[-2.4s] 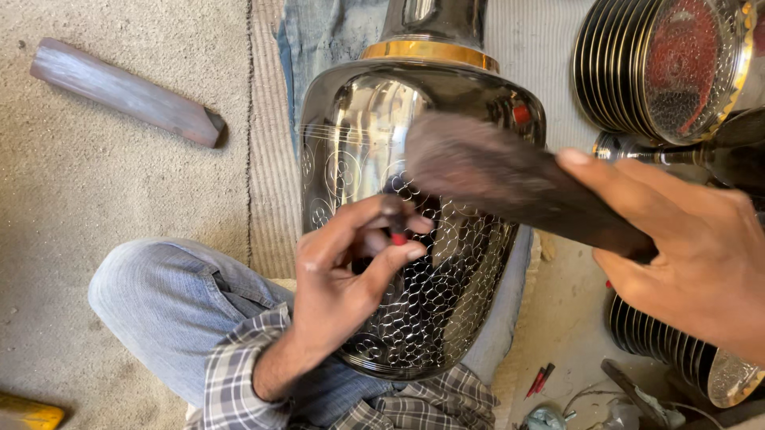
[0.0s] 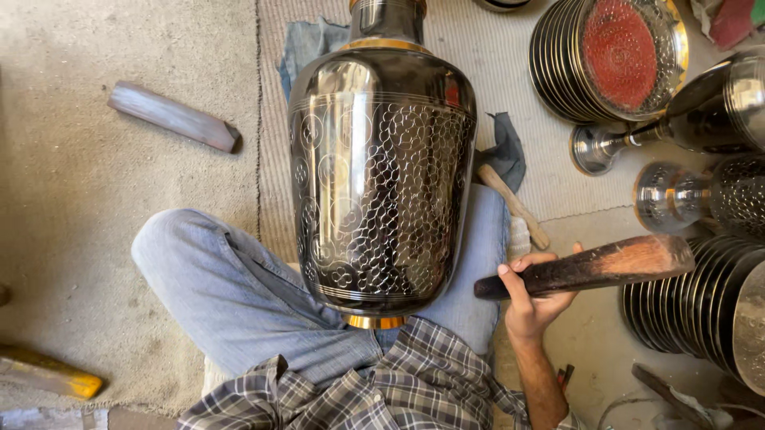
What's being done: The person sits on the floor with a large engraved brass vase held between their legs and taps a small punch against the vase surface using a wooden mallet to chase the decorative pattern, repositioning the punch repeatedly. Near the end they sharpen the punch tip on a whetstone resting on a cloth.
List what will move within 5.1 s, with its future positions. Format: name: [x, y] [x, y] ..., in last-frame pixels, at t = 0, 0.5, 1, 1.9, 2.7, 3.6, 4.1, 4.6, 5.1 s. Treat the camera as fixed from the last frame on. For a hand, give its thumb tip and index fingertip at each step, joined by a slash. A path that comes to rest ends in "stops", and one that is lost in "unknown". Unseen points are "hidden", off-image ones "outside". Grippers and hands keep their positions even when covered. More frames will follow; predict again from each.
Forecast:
dark wooden mallet: [586, 269] [601, 281] [566, 179] [401, 81] [385, 91] [561, 136] [534, 233] [655, 248] [534, 250]
small metal punch with red band: hidden [281, 274] [331, 152] [349, 171] [351, 173] [413, 167] [430, 200] [433, 167] [445, 211]
right hand: [506, 263]/[581, 237] [508, 276]/[569, 252] [510, 241]/[539, 199] [511, 98]/[410, 42] [516, 91]/[391, 50] [574, 202]/[581, 113] [550, 263]/[571, 218] [577, 248]/[672, 206] [546, 262]/[580, 224]

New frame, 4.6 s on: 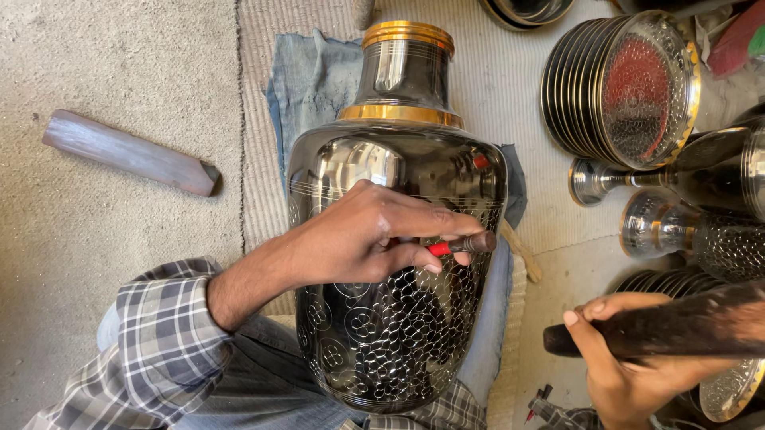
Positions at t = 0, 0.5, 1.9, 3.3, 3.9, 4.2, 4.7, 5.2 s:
dark wooden mallet: [663, 327] [541, 311] [529, 226] [511, 200] [546, 307] [643, 367] [636, 357] [650, 317]
small metal punch with red band: [454, 246] [462, 290] [387, 202] [418, 226] [465, 278] [467, 297] [471, 278] [466, 261]
left hand: [439, 263]/[484, 229] [426, 278]/[496, 288] [406, 226]/[392, 167] [425, 242]/[436, 199] [428, 275]/[496, 267] [415, 284]/[500, 287] [434, 278]/[505, 270] [437, 263]/[502, 246]
right hand: [581, 308]/[687, 292] [547, 317]/[595, 302] [550, 261]/[579, 217] [581, 242]/[568, 161] [547, 305]/[571, 292] [543, 315]/[573, 313] [552, 322]/[651, 326] [573, 298]/[688, 277]

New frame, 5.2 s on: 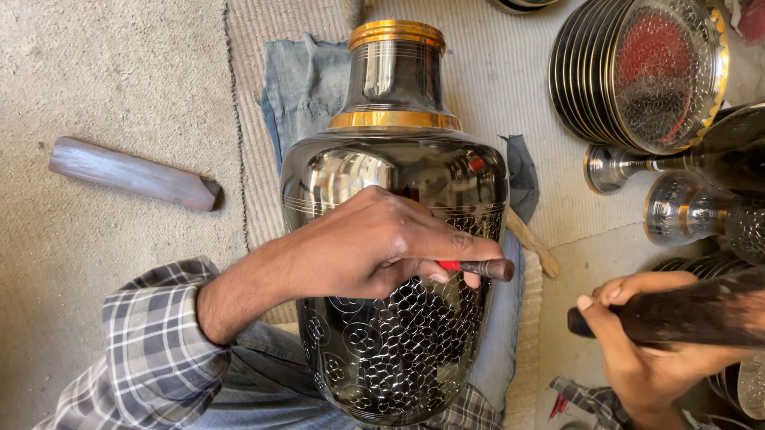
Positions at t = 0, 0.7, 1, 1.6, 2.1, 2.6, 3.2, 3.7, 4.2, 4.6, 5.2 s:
dark wooden mallet: [675, 317] [580, 172] [485, 183] [563, 134] [579, 252] [665, 318] [550, 233] [542, 125] [446, 77] [493, 88] [627, 172]
small metal punch with red band: [469, 266] [381, 217] [384, 220] [424, 216] [465, 251] [475, 264] [449, 232] [368, 203] [356, 202] [391, 198] [458, 217]
left hand: [440, 269]/[504, 251] [404, 236]/[379, 197] [402, 235]/[378, 197] [422, 239]/[430, 188] [436, 257]/[491, 232] [435, 264]/[500, 255] [421, 243]/[474, 207] [397, 221]/[363, 181] [387, 218]/[344, 180] [407, 218]/[390, 174] [440, 235]/[476, 196]
right hand: [590, 297]/[716, 273] [613, 233]/[647, 177] [621, 210]/[565, 162] [589, 229]/[578, 125] [572, 290]/[628, 245] [576, 310]/[684, 293] [572, 272]/[618, 213] [609, 194]/[620, 106] [601, 147]/[544, 67] [603, 176]/[517, 103] [593, 264]/[633, 175]

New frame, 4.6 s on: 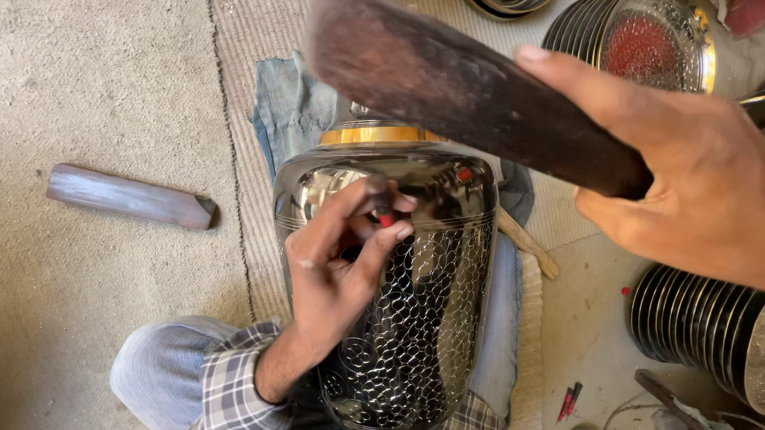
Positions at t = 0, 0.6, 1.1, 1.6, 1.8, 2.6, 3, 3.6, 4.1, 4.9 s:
dark wooden mallet: [478, 98] [617, 173] [555, 270] [565, 292] [559, 270] [544, 165] [454, 130] [610, 137] [602, 239] [654, 325]
small metal punch with red band: [384, 210] [450, 226] [466, 254] [471, 271] [463, 257] [386, 190] [370, 205] [440, 211] [468, 241] [479, 251]
left hand: [401, 228]/[381, 186] [434, 245]/[466, 205] [441, 264]/[501, 246] [414, 258]/[503, 260] [418, 254]/[492, 243] [408, 215]/[399, 166] [396, 216]/[370, 183] [430, 229]/[453, 187] [438, 248]/[488, 224] [447, 262]/[512, 245]
right hand: [591, 180]/[502, 113] [588, 266]/[622, 177] [556, 303]/[600, 260] [577, 304]/[661, 294] [571, 289]/[640, 253] [568, 235]/[584, 157] [587, 169]/[506, 104] [601, 235]/[618, 132] [588, 279]/[630, 239] [573, 304]/[673, 282]

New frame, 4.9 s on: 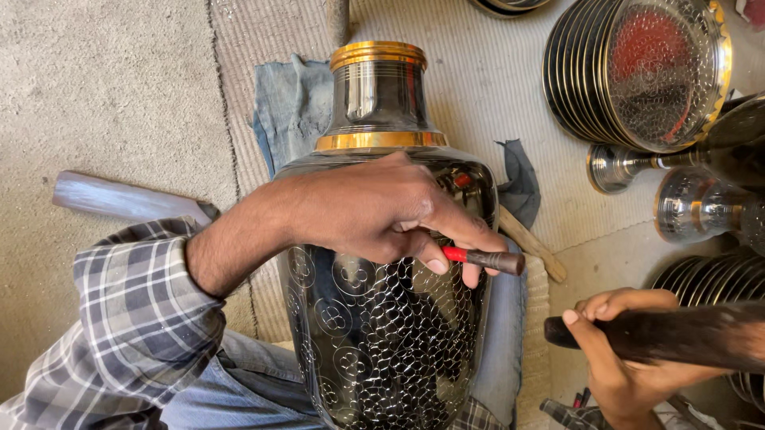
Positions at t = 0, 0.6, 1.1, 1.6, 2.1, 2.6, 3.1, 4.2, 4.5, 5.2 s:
large engraved brass vase: [385, 257] [385, 257] [385, 257] [378, 259] [372, 249] [372, 251] [367, 250] [367, 263] stops
dark wooden mallet: [663, 334] [630, 313] [507, 377] outside stops
small metal punch with red band: [478, 258] [204, 144] [235, 315] [259, 276] [252, 273] [262, 299] [245, 291] [225, 327] [213, 343] [240, 331]
left hand: [446, 269]/[511, 252] [259, 171]/[239, 130] [255, 290]/[256, 274] [284, 244]/[298, 241] [277, 253]/[290, 237] [269, 290]/[266, 262] [260, 280]/[258, 256] [237, 297]/[250, 277] [236, 310]/[243, 316] [256, 340]/[245, 328]
right hand: [580, 310]/[684, 289] [551, 292]/[584, 275] [508, 364]/[501, 334] [484, 287]/[482, 233] [487, 264]/[468, 227] [473, 216]/[433, 209] [485, 245]/[464, 218] [479, 249]/[470, 215] [468, 384]/[467, 386] [492, 392]/[512, 402]

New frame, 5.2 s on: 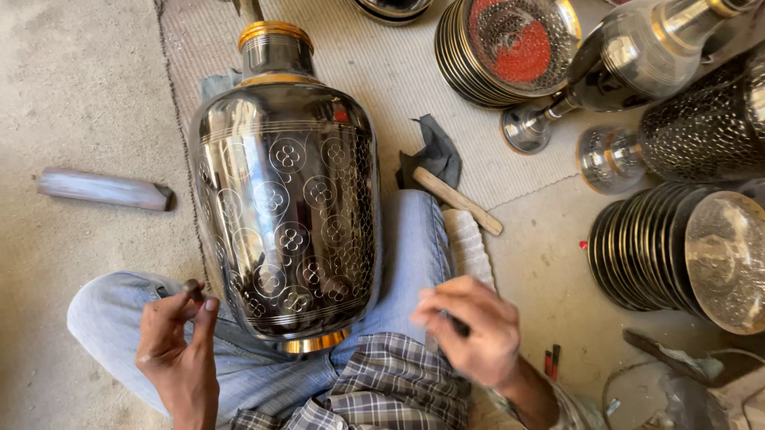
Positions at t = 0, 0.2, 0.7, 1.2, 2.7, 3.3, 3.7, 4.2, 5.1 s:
dark wooden mallet: [455, 323] [455, 323] [473, 284] [504, 80] outside [469, 7] [467, 103] [451, 86] outside
small metal punch with red band: [195, 293] [187, 272] [303, 134] [344, 128] [341, 134] [372, 154] [384, 177] [350, 134] [306, 149]
left hand: [211, 301]/[200, 291] [213, 281]/[191, 263] [318, 152]/[302, 110] [348, 151]/[348, 98] [342, 158]/[342, 102] [357, 168]/[378, 138] [366, 184]/[397, 167] [350, 156]/[361, 121] [317, 158]/[301, 122]
right hand: [425, 320]/[429, 310] [478, 318]/[462, 285] [474, 324]/[470, 293] [459, 247]/[465, 224] [470, 153]/[487, 59] [457, 218]/[459, 157] [433, 262]/[449, 212] [433, 250]/[456, 196] [452, 144]/[410, 77]

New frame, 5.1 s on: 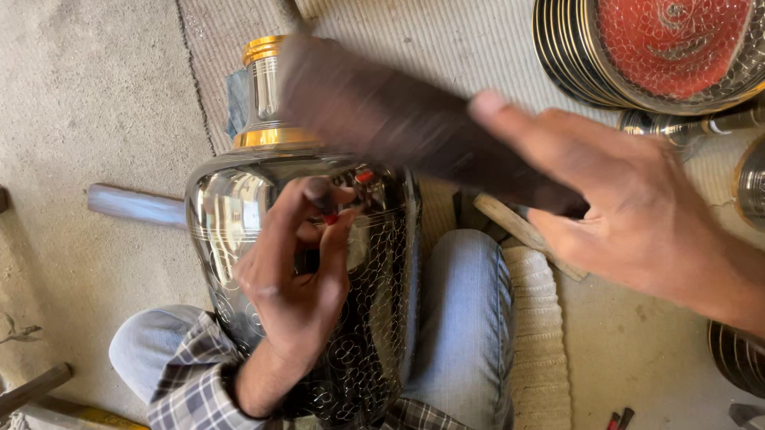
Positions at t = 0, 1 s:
dark wooden mallet: [430, 129] [504, 229]
small metal punch with red band: [325, 207] [412, 219]
left hand: [340, 211]/[317, 177] [392, 242]/[426, 199]
right hand: [528, 201]/[470, 124] [500, 287]/[558, 209]

